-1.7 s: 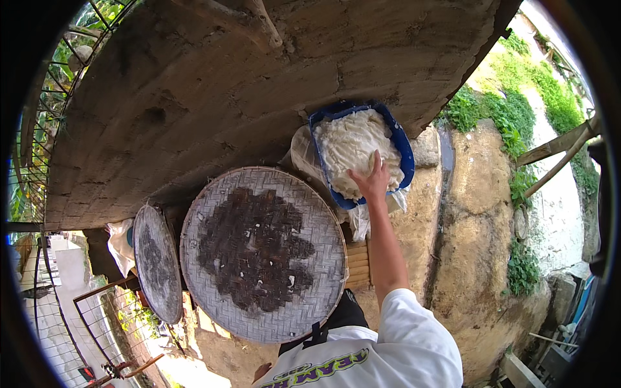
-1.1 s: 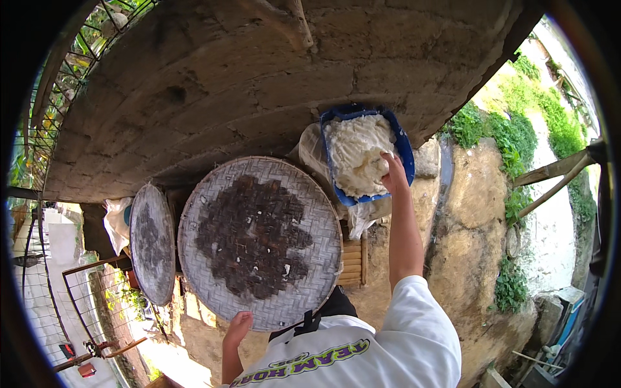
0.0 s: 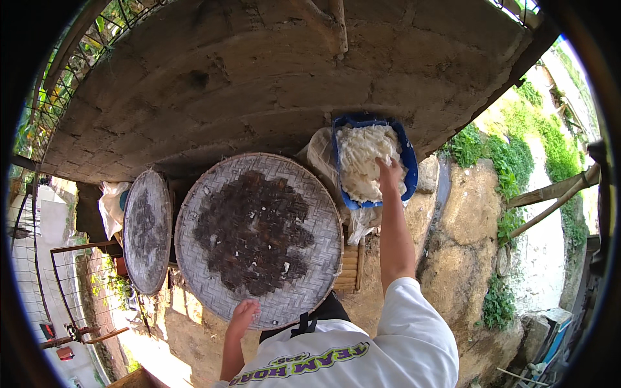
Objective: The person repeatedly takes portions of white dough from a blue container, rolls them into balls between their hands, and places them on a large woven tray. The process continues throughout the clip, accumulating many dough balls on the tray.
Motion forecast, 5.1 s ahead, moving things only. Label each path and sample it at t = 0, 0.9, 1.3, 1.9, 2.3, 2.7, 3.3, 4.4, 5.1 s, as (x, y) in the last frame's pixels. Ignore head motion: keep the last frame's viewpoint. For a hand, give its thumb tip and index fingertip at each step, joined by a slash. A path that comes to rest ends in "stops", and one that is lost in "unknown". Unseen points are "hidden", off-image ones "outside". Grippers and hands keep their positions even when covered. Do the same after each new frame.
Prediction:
white dough ball: hidden (392, 155) (333, 192) (252, 246) (229, 261) (214, 286) (202, 287) (192, 306) (186, 317)
left hand: (256, 303)/(257, 302) (270, 270)/(274, 271) (304, 188)/(327, 184) (243, 224)/(253, 218) (225, 234)/(236, 228) (209, 248)/(236, 248) (185, 259)/(207, 262) (159, 277)/(184, 268) (164, 284)/(190, 284)
right hand: (376, 160)/(383, 156) (399, 142)/(393, 141) (360, 177)/(340, 174) (244, 256)/(245, 239) (210, 265)/(211, 250) (187, 294)/(185, 276) (193, 285)/(191, 273) (190, 302)/(185, 286) (179, 319)/(175, 297)

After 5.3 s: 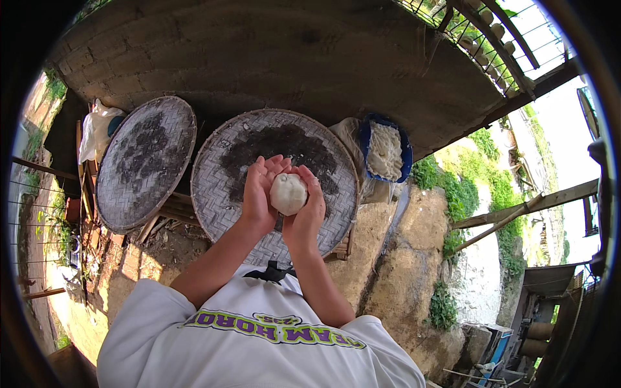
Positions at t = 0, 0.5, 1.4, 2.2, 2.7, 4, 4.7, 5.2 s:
white dough ball: (288, 193) (287, 200) (285, 206) (286, 187) (283, 194) (289, 193) (300, 198) (299, 200)
left hand: (258, 157)/(282, 158) (259, 162)/(285, 163) (264, 167)/(290, 166) (261, 154)/(281, 153) (275, 149)/(300, 159) (272, 151)/(293, 152) (272, 155)/(306, 151) (287, 154)/(310, 165)
right hand: (313, 182)/(300, 170) (318, 186)/(302, 178) (314, 187)/(301, 174) (327, 182)/(306, 163) (324, 182)/(306, 158) (322, 184)/(307, 168) (330, 193)/(317, 172) (323, 184)/(308, 169)

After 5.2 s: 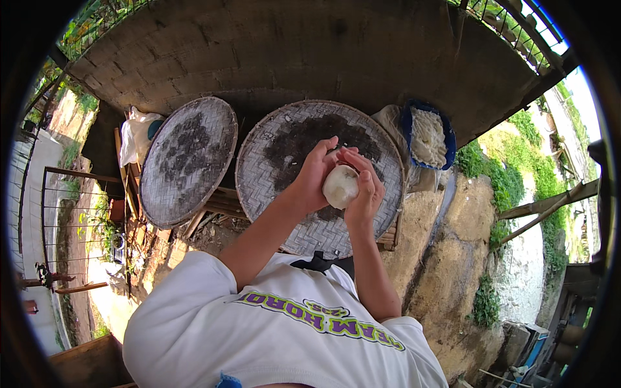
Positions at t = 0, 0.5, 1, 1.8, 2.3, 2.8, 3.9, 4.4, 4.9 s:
white dough ball: (341, 186) (320, 217) (331, 224) (329, 206) stops
white dough ball: hidden hidden hidden hidden hidden hidden (397, 141) (382, 158) (360, 171)
left hand: (328, 142)/(352, 152) (312, 200)/(327, 204) (328, 213)/(328, 214) (332, 219)/(331, 200) (288, 245)/(273, 237) (315, 211)/(304, 205) (386, 135)/(403, 121) (368, 137)/(390, 133) (352, 143)/(372, 145)
right hand: (365, 170)/(349, 156) (336, 213)/(333, 202) (342, 214)/(332, 216) (401, 191)/(408, 185) (411, 137)/(424, 131) (415, 135)/(420, 133) (397, 144)/(399, 130) (384, 150)/(383, 136) (376, 142)/(375, 128)

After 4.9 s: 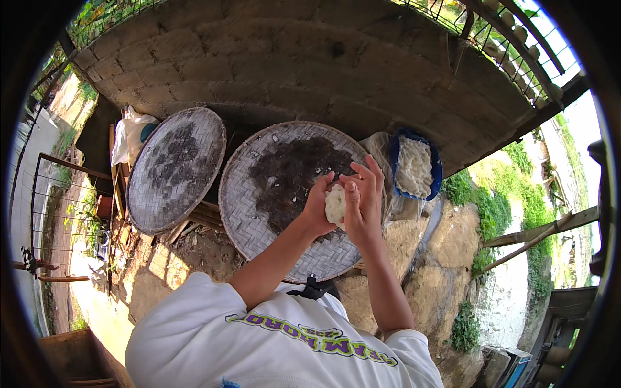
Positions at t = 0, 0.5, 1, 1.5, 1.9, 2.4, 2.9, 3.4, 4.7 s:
white dough ball: (336, 205) (332, 204) (317, 210) (318, 199) (315, 200) (307, 200) (313, 207) (318, 202) (331, 229)
left hand: (331, 174)/(351, 179) (320, 178)/(344, 181) (304, 183)/(331, 193) (287, 175)/(316, 182) (290, 172)/(315, 175) (288, 162)/(317, 165) (301, 165)/(323, 175) (304, 166)/(326, 174) (316, 179)/(320, 178)
right hand: (352, 181)/(353, 164) (332, 201)/(330, 183) (317, 203)/(316, 196) (321, 195)/(319, 186) (332, 197)/(320, 188) (330, 192)/(317, 175) (324, 191)/(314, 180) (327, 199)/(322, 185) (347, 225)/(333, 217)

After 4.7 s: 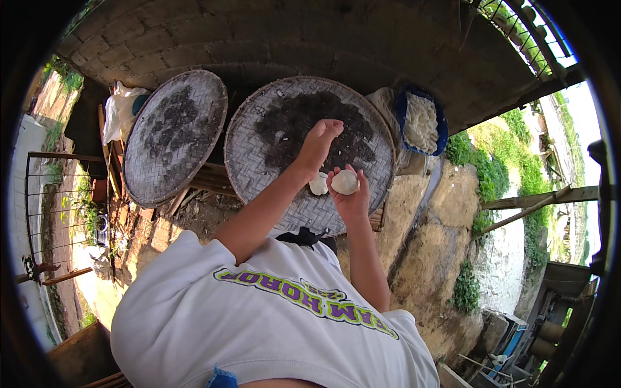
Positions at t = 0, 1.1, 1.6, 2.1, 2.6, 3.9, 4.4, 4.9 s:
white dough ball: hidden hidden hidden hidden hidden (349, 132) (347, 131) (328, 148)
left hand: (337, 127)/(339, 126) (241, 202)/(246, 205) (252, 274)/(249, 277) (270, 275)/(269, 278) (303, 195)/(300, 199) (336, 115)/(350, 110) (328, 112)/(355, 111) (316, 120)/(347, 121)
right hand: (365, 175)/(349, 168) (332, 188)/(338, 169) (412, 123)/(421, 117) (399, 125)/(402, 107) (420, 108)/(416, 109) (359, 120)/(357, 107) (337, 131)/(341, 112) (314, 147)/(316, 131)

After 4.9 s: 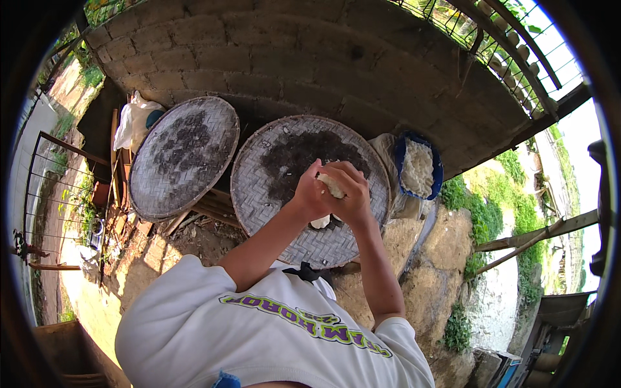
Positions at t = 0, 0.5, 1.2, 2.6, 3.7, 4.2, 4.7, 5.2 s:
white dough ball: (331, 185) (322, 183) (318, 186) (318, 179) (323, 181) (299, 222) (293, 215) hidden
left hand: (322, 160)/(349, 162) (321, 159)/(346, 159) (317, 158)/(340, 159) (303, 156)/(334, 158) (311, 147)/(326, 158) (302, 211)/(298, 213) (291, 205)/(283, 197) (302, 218)/(300, 205)
right hand: (319, 184)/(322, 169) (317, 179)/(324, 162) (307, 186)/(311, 167) (309, 177)/(319, 159) (346, 168)/(334, 162) (314, 215)/(299, 212) (314, 216)/(306, 222) (385, 235)/(377, 236)

